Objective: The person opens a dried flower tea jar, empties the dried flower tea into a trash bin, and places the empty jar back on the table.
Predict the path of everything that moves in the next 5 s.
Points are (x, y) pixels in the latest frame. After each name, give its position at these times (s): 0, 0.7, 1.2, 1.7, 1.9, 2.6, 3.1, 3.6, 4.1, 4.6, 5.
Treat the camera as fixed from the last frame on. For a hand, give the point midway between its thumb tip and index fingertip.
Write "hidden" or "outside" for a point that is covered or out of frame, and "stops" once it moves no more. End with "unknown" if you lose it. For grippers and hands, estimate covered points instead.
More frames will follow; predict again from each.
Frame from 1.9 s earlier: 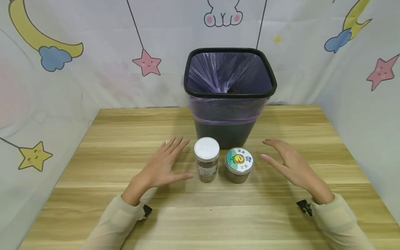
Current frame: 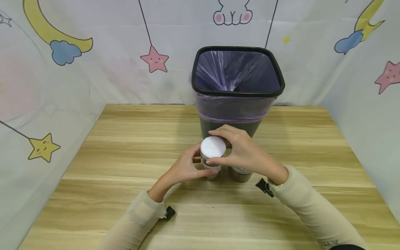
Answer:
clear plastic tea jar: (211, 164) (213, 161) (214, 161) (212, 161) (211, 161) (208, 156) stops
white round jar lid: (213, 147) (219, 152) (222, 152) (225, 155) (225, 155) (224, 154) (225, 152) (225, 152) (225, 154) (226, 152) (228, 151)
right hand: (205, 149) (211, 153) (210, 155) (214, 155) (216, 158) (213, 154) (211, 151) (217, 159) (212, 155) (217, 159) (221, 159)

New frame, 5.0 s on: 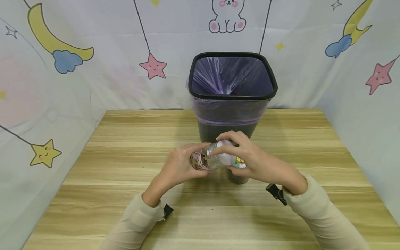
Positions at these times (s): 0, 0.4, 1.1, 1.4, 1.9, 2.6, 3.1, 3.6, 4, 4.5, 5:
clear plastic tea jar: (206, 158) (208, 157) (209, 158) (209, 158) (209, 158) (208, 158) (208, 157) (207, 158) (202, 154) (200, 152) (197, 150)
white round jar lid: (226, 153) (231, 152) (245, 153) (253, 152) (264, 154) (267, 164) (265, 169) stops
right hand: (218, 160) (221, 159) (236, 156) (243, 154) (254, 155) (256, 165) (255, 170) (255, 170) (257, 161) (279, 108) (283, 76)

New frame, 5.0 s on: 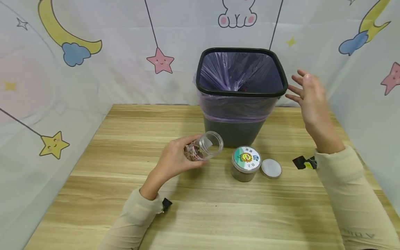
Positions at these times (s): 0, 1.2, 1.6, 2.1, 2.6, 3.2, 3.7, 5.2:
clear plastic tea jar: (203, 147) (189, 136) (185, 130) (176, 117) (171, 97) (179, 81) (186, 73) (193, 61)
left hand: (200, 149) (189, 139) (185, 132) (176, 117) (172, 99) (178, 80) (183, 73) (199, 58)
right hand: (295, 73) (280, 74) stops

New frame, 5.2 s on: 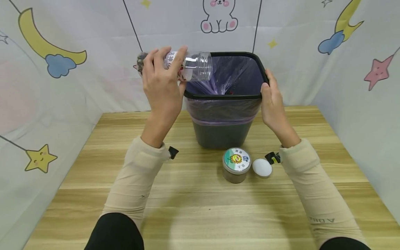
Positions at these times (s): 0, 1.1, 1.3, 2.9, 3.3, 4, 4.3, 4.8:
clear plastic tea jar: (176, 66) (179, 63) (178, 63) (178, 60) (179, 60) (181, 60) (179, 60) (182, 59)
left hand: (181, 63) (185, 58) (186, 58) (183, 56) (186, 55) (187, 56) (186, 56) (190, 55)

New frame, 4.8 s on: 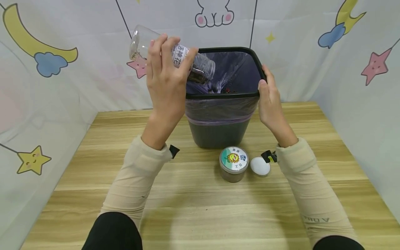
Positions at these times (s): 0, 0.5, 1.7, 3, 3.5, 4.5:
clear plastic tea jar: (173, 56) (173, 56) (172, 52) (172, 52) (170, 51) (166, 49)

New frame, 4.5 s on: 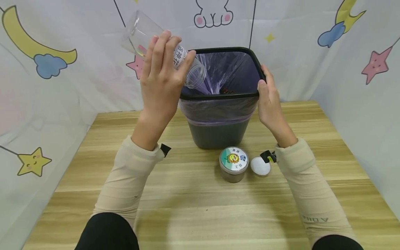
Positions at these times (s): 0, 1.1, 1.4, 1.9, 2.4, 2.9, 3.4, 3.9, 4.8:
clear plastic tea jar: (164, 51) (161, 64) (157, 67) (161, 67) (154, 78) (157, 101) (164, 128) (171, 146) (174, 155)
left hand: (184, 54) (174, 57) (164, 61) (158, 68) (154, 80) (158, 101) (165, 125) (170, 143) (174, 151)
right hand: (258, 73) (258, 73) (259, 73) (256, 82) (254, 91) (248, 114) (245, 132) (241, 147) (236, 160)

